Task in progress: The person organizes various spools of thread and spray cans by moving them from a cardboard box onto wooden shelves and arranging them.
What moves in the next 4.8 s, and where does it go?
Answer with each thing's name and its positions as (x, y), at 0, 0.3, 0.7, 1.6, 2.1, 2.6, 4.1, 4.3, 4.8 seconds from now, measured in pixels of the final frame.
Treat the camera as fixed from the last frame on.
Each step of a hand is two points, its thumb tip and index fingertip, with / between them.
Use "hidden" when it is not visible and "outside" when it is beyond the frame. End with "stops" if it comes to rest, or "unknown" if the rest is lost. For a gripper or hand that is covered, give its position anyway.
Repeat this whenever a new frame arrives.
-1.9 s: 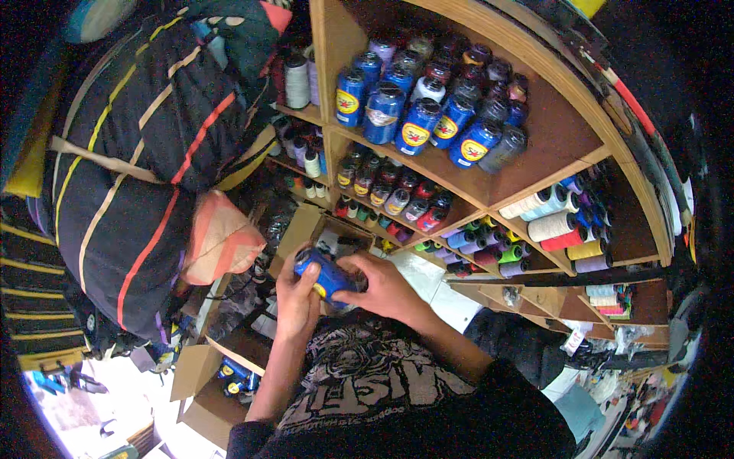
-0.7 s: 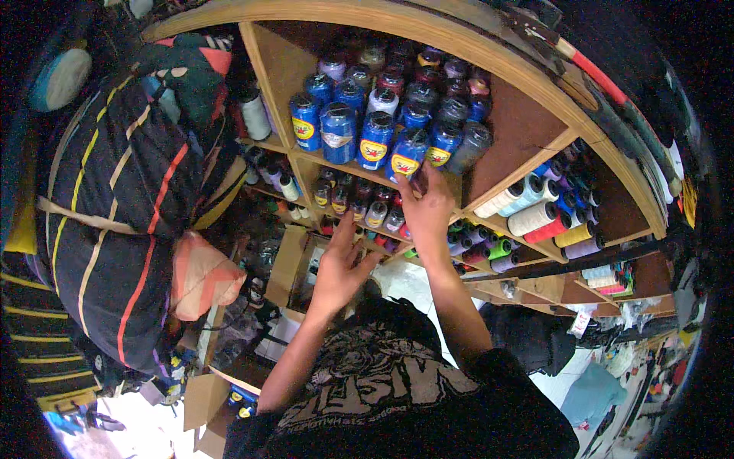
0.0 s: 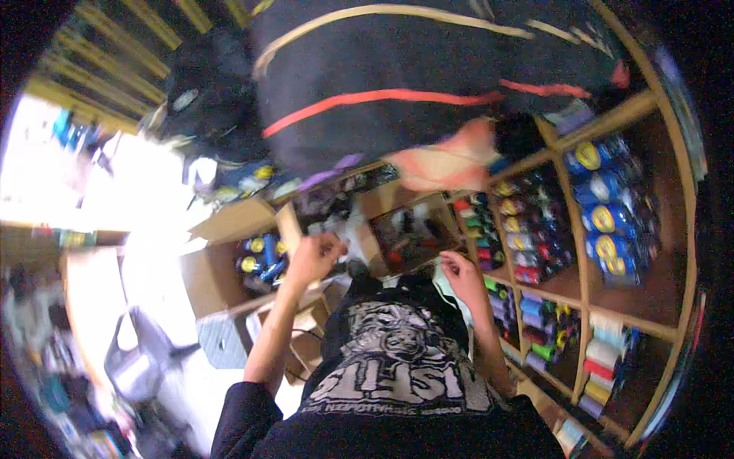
blue thread spool with yellow label: hidden hidden hidden hidden (276, 251) (435, 256) (612, 286) stops
blue thread spool with yellow label: hidden hidden hidden hidden hidden (427, 304) (469, 279) (486, 277) (491, 298)
left hand: (343, 247)/(339, 250) (253, 245)/(251, 243) (295, 255)/(286, 242) (300, 261)/(290, 263) (288, 258)/(276, 258) (421, 253)/(418, 242) (482, 237)/(484, 243) (494, 234)/(497, 241) (465, 255)/(468, 267)
right hand: (446, 267)/(446, 256) (421, 274)/(421, 261) (462, 306)/(465, 297) (467, 320)/(472, 312) (464, 314)/(469, 304) (471, 296)/(480, 263) (618, 285)/(630, 272) (563, 308)/(584, 283) (494, 308)/(507, 292)

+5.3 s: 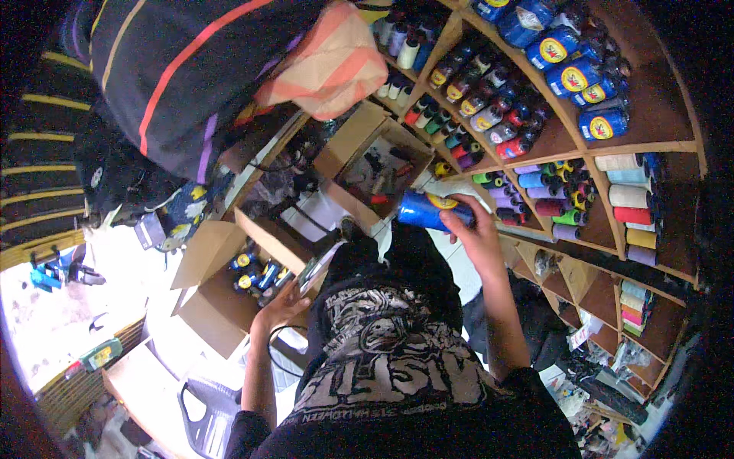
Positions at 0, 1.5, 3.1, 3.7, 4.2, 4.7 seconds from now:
blue thread spool with yellow label: (436, 212) (502, 283) (589, 273) hidden hidden hidden
open cardboard box of spools: (241, 281) (318, 298) (491, 274) (465, 253) (476, 258) (476, 258)
blue thread spool with yellow label: hidden hidden (460, 255) (460, 255) (460, 255) (449, 238)
left hand: (300, 298)/(296, 283) (335, 311)/(338, 301) (466, 297)/(464, 296) (450, 276)/(449, 275) (460, 275)/(461, 267) (437, 234)/(436, 231)
right hand: (444, 215)/(450, 201) (508, 290)/(511, 272) (589, 283)/(598, 272) (614, 210)/(620, 202) (609, 202)/(616, 199) (544, 289)/(547, 278)

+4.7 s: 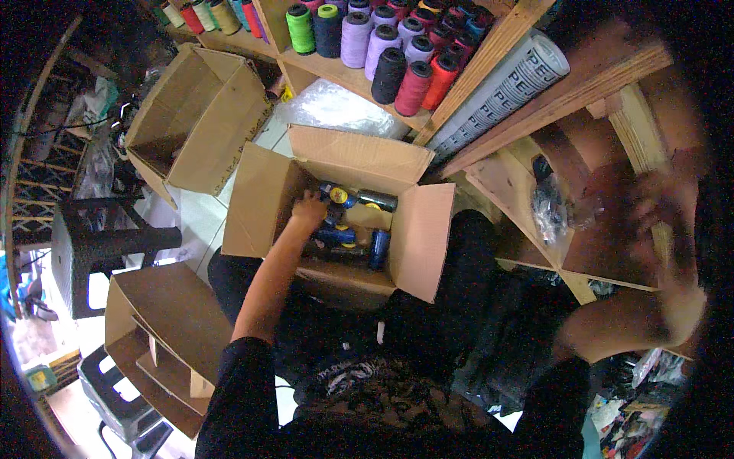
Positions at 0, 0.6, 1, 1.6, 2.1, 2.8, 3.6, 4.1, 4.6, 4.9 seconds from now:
blue thread spool with yellow label: (326, 211) (336, 221) (382, 221) (604, 202) (622, 25) (631, 34) stops
gray thread spool with white label: hidden hidden (303, 237) (357, 198) (533, 158) (611, 138) (649, 58) (623, 47) (643, 57) (643, 57)
left hand: (315, 213)/(316, 209) (341, 221)/(340, 219) (313, 245)/(307, 240) (351, 246)/(345, 196) (525, 238)/(496, 149) (605, 204)/(582, 118) (644, 127)/(649, 109) (426, 134)/(438, 133) (336, 217)/(334, 207) (341, 230)/(346, 215)
right hand: (595, 245)/(596, 186) (339, 249)/(349, 216) (384, 222)/(370, 205) (571, 233)/(598, 147) (623, 26)/(628, 25) unknown

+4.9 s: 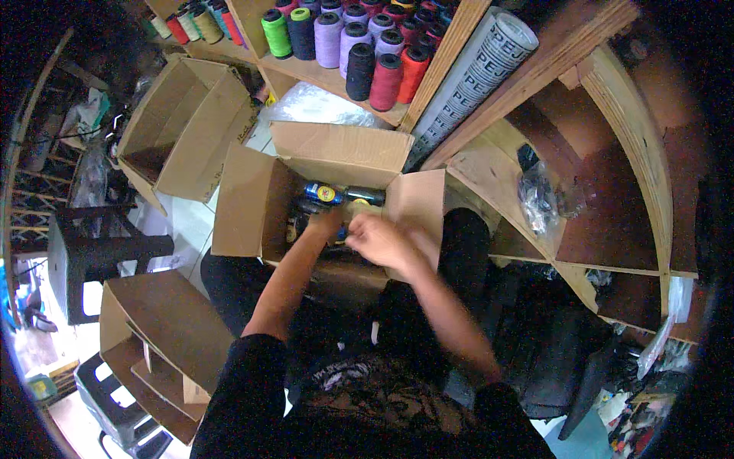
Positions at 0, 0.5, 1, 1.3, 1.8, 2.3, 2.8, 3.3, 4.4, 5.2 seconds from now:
blue thread spool with yellow label: (372, 247) (375, 245) (377, 244) (373, 243) (360, 215) (380, 225) (412, 226) hidden (660, 73) (660, 73)
black thread spool with yellow label: hidden hidden hidden (310, 208) (258, 208) (284, 209) (274, 206) (290, 205) (361, 200) (434, 159)
blue thread spool with yellow label: hidden hidden hidden (290, 228) (283, 229) (301, 235) (295, 229) (317, 233) (373, 254) (375, 266)
left hand: (335, 232)/(340, 217) (348, 249)/(347, 230) (345, 249)/(346, 227) (314, 199)/(311, 189) (237, 195)/(269, 180) (264, 193)/(293, 187) (256, 192)/(282, 181) (263, 187)/(312, 176) (335, 181)/(364, 179) (425, 245)/(405, 183)
right hand: (348, 241)/(355, 231) (363, 224)/(365, 218) (351, 245)/(355, 237) (343, 247)/(348, 234) (371, 199)/(346, 197) (389, 209)/(372, 208) (419, 231)/(412, 198) unknown

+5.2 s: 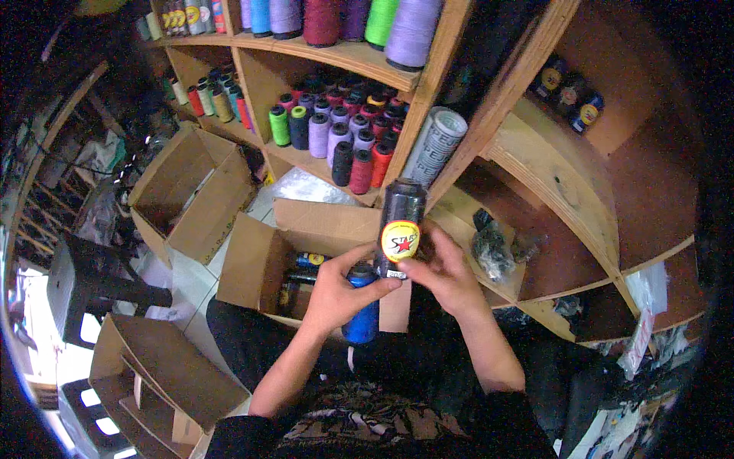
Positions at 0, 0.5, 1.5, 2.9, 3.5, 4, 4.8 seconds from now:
black thread spool with yellow label: (400, 229) (634, 137) (601, 126) stops
blue thread spool with yellow label: (361, 305) (373, 295) (355, 298) (624, 142) (610, 140) stops
left hand: (395, 288)/(380, 248) (409, 286)/(402, 234) (359, 250)/(356, 239) (459, 270)/(433, 199) (313, 270)/(297, 241) (304, 269)/(303, 265) (317, 268)/(320, 258)
right hand: (401, 264)/(405, 222) (629, 140)/(625, 140) (596, 126)/(599, 128) (631, 133)/(639, 126) (619, 133)/(624, 117) (586, 244)/(593, 200) (353, 276)/(352, 266)

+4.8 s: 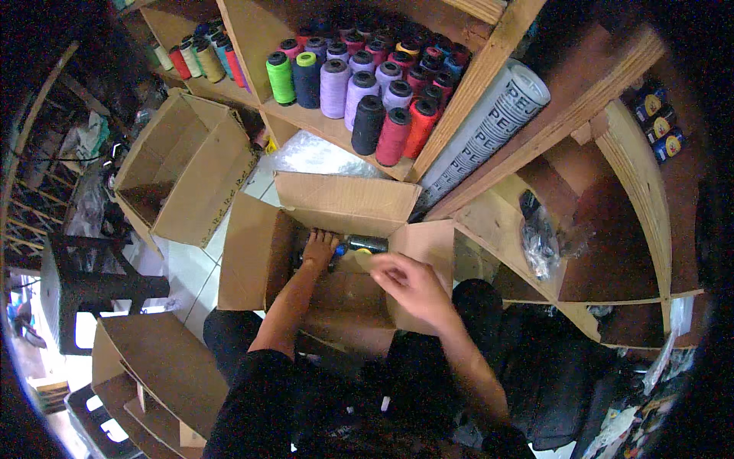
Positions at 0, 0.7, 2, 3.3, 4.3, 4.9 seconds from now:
dark thread spool with yellow label: (367, 243) (365, 257) (598, 55) (622, 47) stops
dark gray thread spool with yellow label: (315, 257) (283, 292) (361, 294) (449, 290) (618, 64) (606, 61)
blue thread spool with yellow label: (334, 247) (257, 253) (509, 418) (588, 379) (572, 420) (596, 427)
left hand: (330, 248)/(333, 237) (291, 282)/(277, 257) (342, 281)/(371, 235) (443, 286)/(453, 232) (445, 308)/(429, 248) (420, 302)/(421, 231)
right hand: (378, 275)/(377, 261) (360, 256)/(362, 245) (592, 43)/(613, 52) (463, 356)/(508, 292) (632, 65)/(631, 44) (624, 62)/(627, 52)

